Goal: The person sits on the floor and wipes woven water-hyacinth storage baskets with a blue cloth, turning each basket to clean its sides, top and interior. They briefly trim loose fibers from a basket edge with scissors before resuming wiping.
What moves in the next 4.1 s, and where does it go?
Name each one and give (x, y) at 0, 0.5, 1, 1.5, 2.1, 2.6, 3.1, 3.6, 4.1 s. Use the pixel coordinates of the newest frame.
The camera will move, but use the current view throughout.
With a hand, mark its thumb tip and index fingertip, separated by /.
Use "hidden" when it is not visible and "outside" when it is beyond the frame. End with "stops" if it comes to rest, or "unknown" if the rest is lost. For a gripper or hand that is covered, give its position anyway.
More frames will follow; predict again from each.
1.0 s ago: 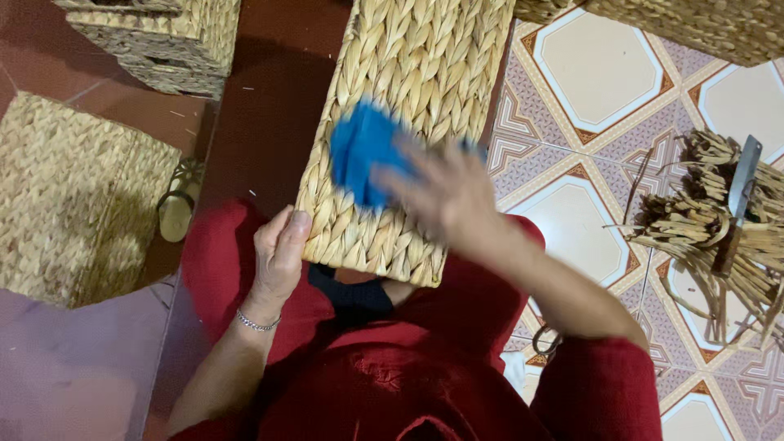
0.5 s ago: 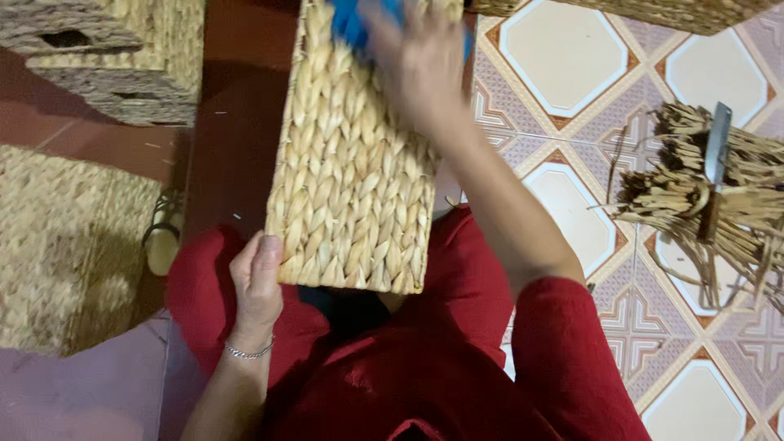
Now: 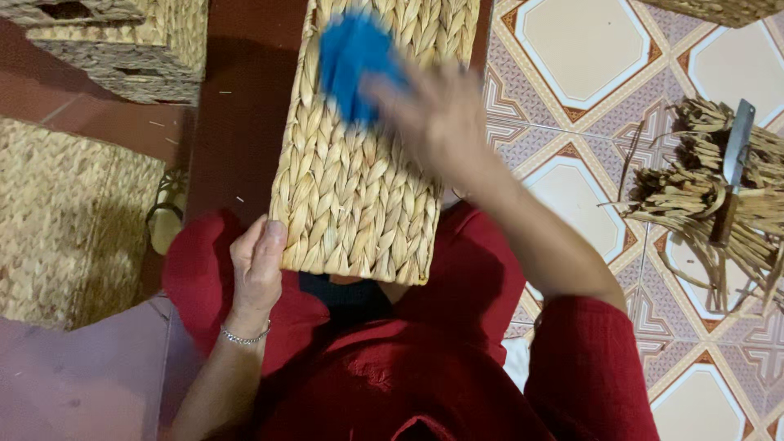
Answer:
woven water-hyacinth basket: (375, 120) (369, 119) (360, 108) (352, 106) (362, 102) (353, 105) (353, 108) (348, 109) (335, 120)
blue cloth: (363, 69) (371, 62) (356, 73) outside (347, 153) (349, 155) (352, 158) (388, 14) (369, 187)
left hand: (275, 227)/(295, 224) (266, 215)/(288, 210) (251, 183)/(265, 170) (260, 179)/(269, 168) (262, 178)/(269, 162) (263, 179)/(268, 162) (256, 183)/(260, 167) (253, 184)/(260, 167) (246, 172)/(251, 155)
right hand: (388, 110)/(370, 90) (392, 120)/(368, 91) (385, 112)/(366, 87) outside (380, 181)/(358, 166) unknown

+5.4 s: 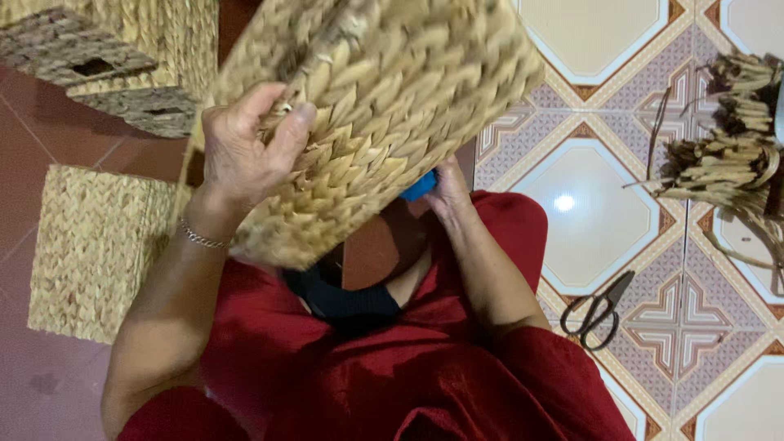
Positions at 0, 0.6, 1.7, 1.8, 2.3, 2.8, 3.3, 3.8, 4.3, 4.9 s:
woven water-hyacinth basket: (361, 104) (348, 109) (317, 130) (319, 131) (320, 134) (316, 132) (316, 135) (315, 131) (312, 133) (320, 127)
blue cloth: (420, 186) (404, 198) (369, 41) (375, 24) (349, 173) (378, 67) (389, 51) (402, 173) outside (366, 186)
left hand: (301, 102)/(290, 108) (304, 168)/(290, 171) (311, 207)/(319, 212) (309, 205)/(318, 207) (306, 204)/(319, 212) (309, 198)/(319, 204) (336, 208)/(330, 202) (330, 192)/(331, 201) (326, 187)/(330, 193) (314, 199)/(326, 219)
right hand: (424, 138)/(417, 116) (411, 137)/(395, 131) (387, 83)/(366, 49) (388, 54)/(372, 16) (377, 206)/(349, 190) (393, 113)/(371, 80) (407, 94)/(391, 58) (417, 207)/(394, 184) (402, 22)/outside (381, 228)/(356, 204)

